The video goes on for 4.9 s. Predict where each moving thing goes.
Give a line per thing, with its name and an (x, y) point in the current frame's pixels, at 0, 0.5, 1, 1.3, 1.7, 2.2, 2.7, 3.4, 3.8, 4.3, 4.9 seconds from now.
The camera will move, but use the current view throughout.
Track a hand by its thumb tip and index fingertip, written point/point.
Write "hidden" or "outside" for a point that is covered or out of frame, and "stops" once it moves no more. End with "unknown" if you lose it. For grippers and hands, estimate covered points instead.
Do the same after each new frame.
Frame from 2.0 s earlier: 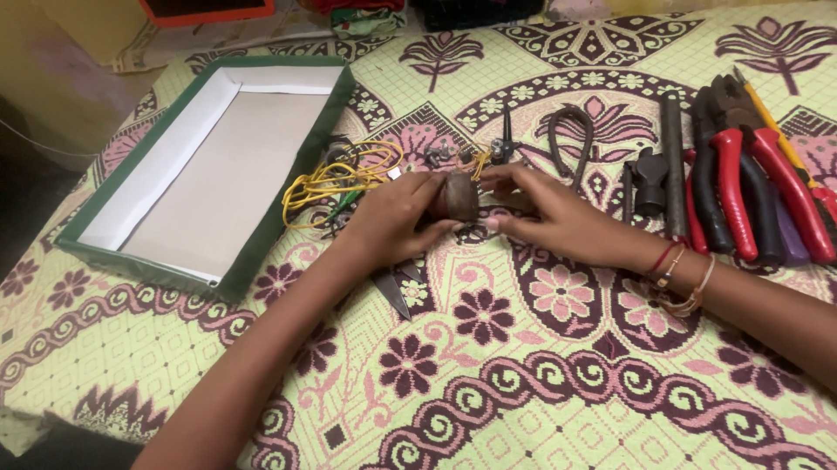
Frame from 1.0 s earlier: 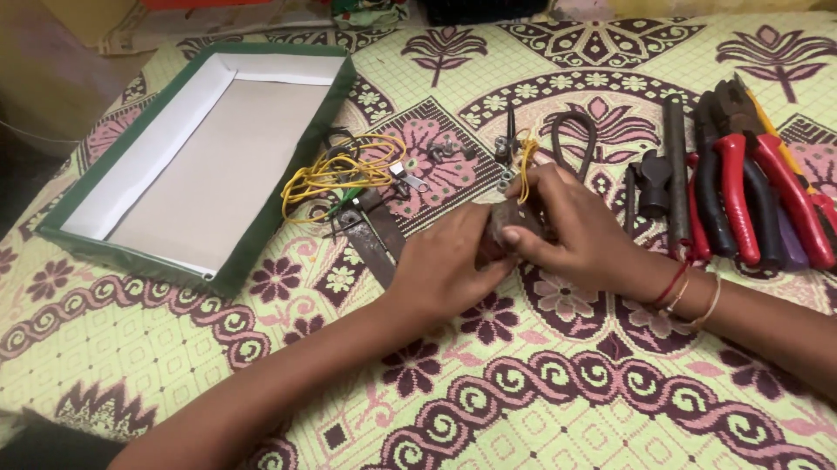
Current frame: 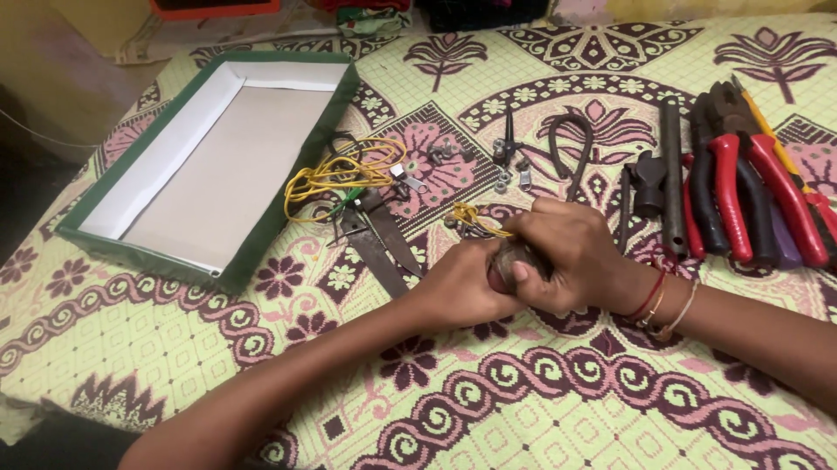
round metal motor with yellow leads: (518, 265) (520, 280) (516, 279) (517, 294) (513, 285) (511, 272) (512, 280) hidden hidden (494, 245) (497, 246)
left hand: (526, 302)/(511, 277) (529, 311)/(517, 288) (523, 321)/(525, 293) (527, 327)/(528, 306) (546, 319)/(541, 296) (532, 299)/(530, 238) (531, 308)/(530, 277) (545, 312)/(529, 260) (534, 299)/(514, 293) (513, 270)/(498, 265) (524, 273)/(503, 252)
right hand: (515, 266)/(513, 232) (520, 283)/(511, 246) (518, 319)/(521, 279) (511, 308)/(514, 304) (495, 312)/(512, 280) (504, 321)/(516, 264) (504, 334)/(512, 286) (470, 322)/(501, 246) (488, 293)/(503, 228) (480, 251)/(506, 228) (538, 258)/(462, 231)

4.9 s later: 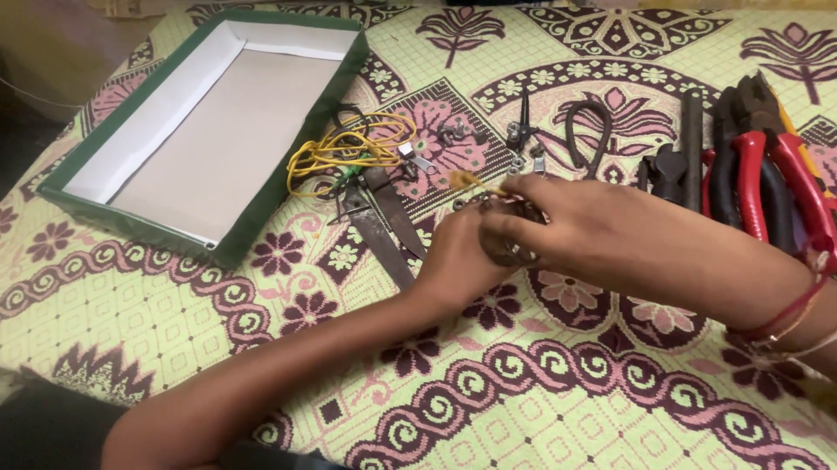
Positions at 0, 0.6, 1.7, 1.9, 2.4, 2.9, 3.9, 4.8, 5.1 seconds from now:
round metal motor with yellow leads: (510, 232) (513, 248) (506, 221) (508, 229) (511, 235) (490, 204) (488, 205) (613, 167) (627, 178)
small dark red round cap: hidden hidden hidden hidden hidden (519, 168) (522, 198) hidden hidden
left hand: (535, 261)/(514, 239) (529, 267)/(507, 244) (492, 207)/(483, 196) (488, 214)/(479, 205) (477, 212)/(484, 191) (481, 194)/(477, 99) (515, 242)/(492, 175) (608, 154)/(591, 188) (619, 140)/(611, 205)
right hand: (553, 246)/(478, 214) (512, 288)/(517, 224) (496, 227)/(509, 202) (506, 211)/(503, 208) (522, 199)/(504, 244) (505, 218)/(518, 141) (536, 221)/(515, 178) (638, 222)/(620, 102) (635, 220)/(636, 137)

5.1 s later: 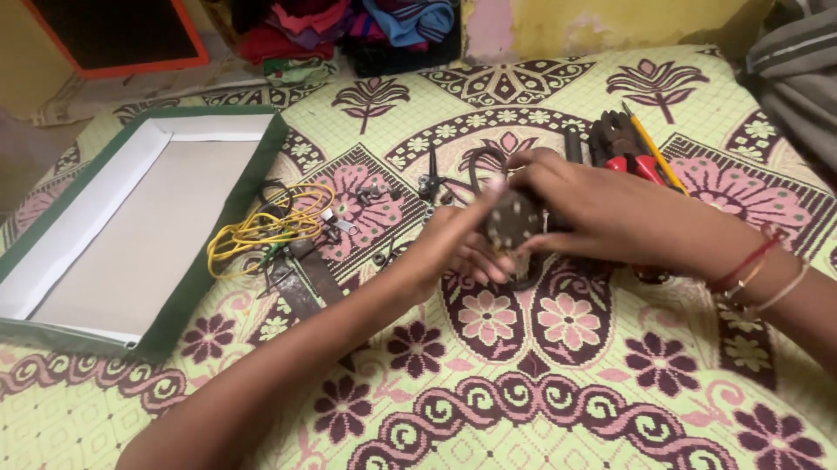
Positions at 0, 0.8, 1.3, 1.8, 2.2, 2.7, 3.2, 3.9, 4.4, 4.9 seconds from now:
round metal motor with yellow leads: (513, 219) (494, 222) (497, 218) (508, 215) (505, 215) (513, 211) stops
small dark red round cap: hidden hidden (519, 242) (529, 245) (527, 244) (534, 233) stops
long scissor half with loop handle: (299, 295) (299, 295) (299, 295) (299, 295) (299, 295) (299, 295) (299, 295) (299, 295) (221, 343) (290, 299)
tangled yellow wire bundle: (267, 227) (267, 227) (267, 227) (267, 227) (267, 227) (267, 227) (267, 227) (267, 227) (230, 233) (221, 235)
left hand: (494, 190)/(511, 244) (487, 229)/(475, 234) (471, 204)/(474, 233) (464, 201)/(479, 226) (465, 201)/(473, 232) (448, 188)/(468, 227) (423, 184)/(440, 207) (382, 270)/(391, 220) (279, 258)/(280, 228) (265, 255)/(265, 227)
right hand: (528, 255)/(516, 181) (530, 231)/(511, 204) (537, 242)/(520, 225) (550, 246)/(534, 233) (525, 257)/(525, 235) (550, 238)/(539, 217) (551, 220)/(536, 192) (469, 257)/(444, 221) (346, 387)/(319, 333) (429, 305)/(373, 274)

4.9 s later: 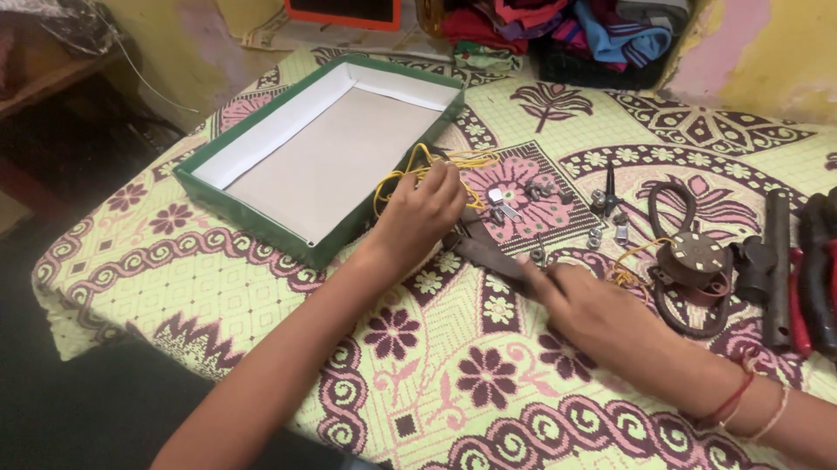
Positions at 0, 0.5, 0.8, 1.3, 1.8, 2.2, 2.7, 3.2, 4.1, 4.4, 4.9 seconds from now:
long scissor half with loop handle: (490, 258) (512, 250) (555, 233) (695, 284) (710, 298) (668, 304) (659, 334) (705, 328) (728, 316) (739, 309) (737, 314)
tangled yellow wire bundle: (418, 176) (424, 173) (420, 176) (531, 209) stops
left hand: (437, 208)/(449, 183) (468, 208)/(457, 190) (484, 214)/(474, 194) (598, 269)/(597, 240) (641, 270)/(631, 239) (581, 213)/(596, 239) (588, 232)/(589, 249) (614, 265)/(612, 259) (592, 237)/(594, 223) (594, 240)/(602, 243) (593, 240)/(603, 239)
right hand: (574, 316)/(529, 265) (574, 296)/(594, 279) (649, 261)/(636, 255) (834, 315)/(780, 354) (825, 346)/(794, 393) (797, 364)/(771, 408) (777, 372)/(767, 351) outside outside outside outside

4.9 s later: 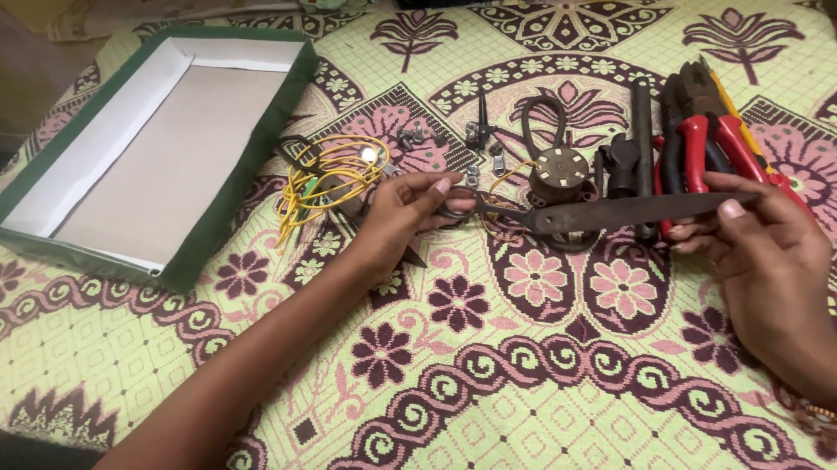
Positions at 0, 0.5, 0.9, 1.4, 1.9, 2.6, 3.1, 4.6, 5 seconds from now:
long scissor half with loop handle: (591, 215) (567, 210) (558, 212) (541, 215) (548, 208) (540, 216) (531, 227) (457, 210) (524, 134)
left hand: (444, 182)/(460, 177) (430, 171)/(446, 167) (432, 167)/(445, 162) (434, 166)/(449, 162) (429, 166)/(444, 159) (417, 160)/(443, 172) (410, 158)/(433, 166) (415, 169)/(433, 174) (413, 159)/(435, 168)
right hand: (732, 208)/(709, 178) (676, 248)/(692, 169) (673, 239)/(652, 209) (684, 232)/(646, 218) (674, 240)/(641, 226) (638, 259)/(623, 228) (630, 292)/(612, 248) (495, 250)/(468, 220) (585, 105)/(576, 109)

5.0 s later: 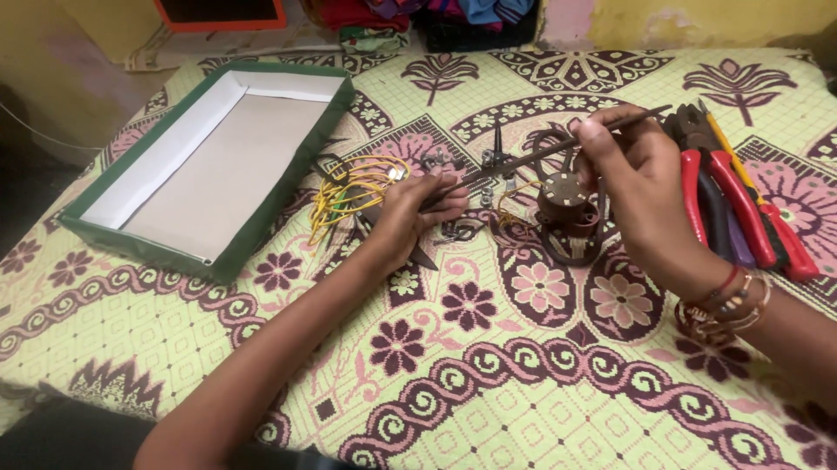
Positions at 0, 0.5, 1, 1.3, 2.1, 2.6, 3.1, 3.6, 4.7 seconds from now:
long scissor half with loop handle: (539, 154) (533, 149) (523, 167) (514, 186) (532, 202) (569, 182) (604, 186) (624, 164) (404, 79)
left hand: (437, 174)/(456, 183) (426, 173)/(439, 188) (391, 160)/(436, 186) (411, 169)/(437, 191) (424, 181)/(442, 190) (443, 192)/(493, 201) (532, 256)/(558, 236) (526, 272)/(543, 268) (390, 127)/(405, 168)
right hand: (593, 129)/(586, 132) (595, 132)/(571, 108) (599, 166)/(558, 140) (610, 184)/(599, 190) (589, 204)/(571, 169) (613, 132)/(597, 132) (631, 125)/(620, 130) (661, 76)/(614, 85) (464, 168)/(483, 147)

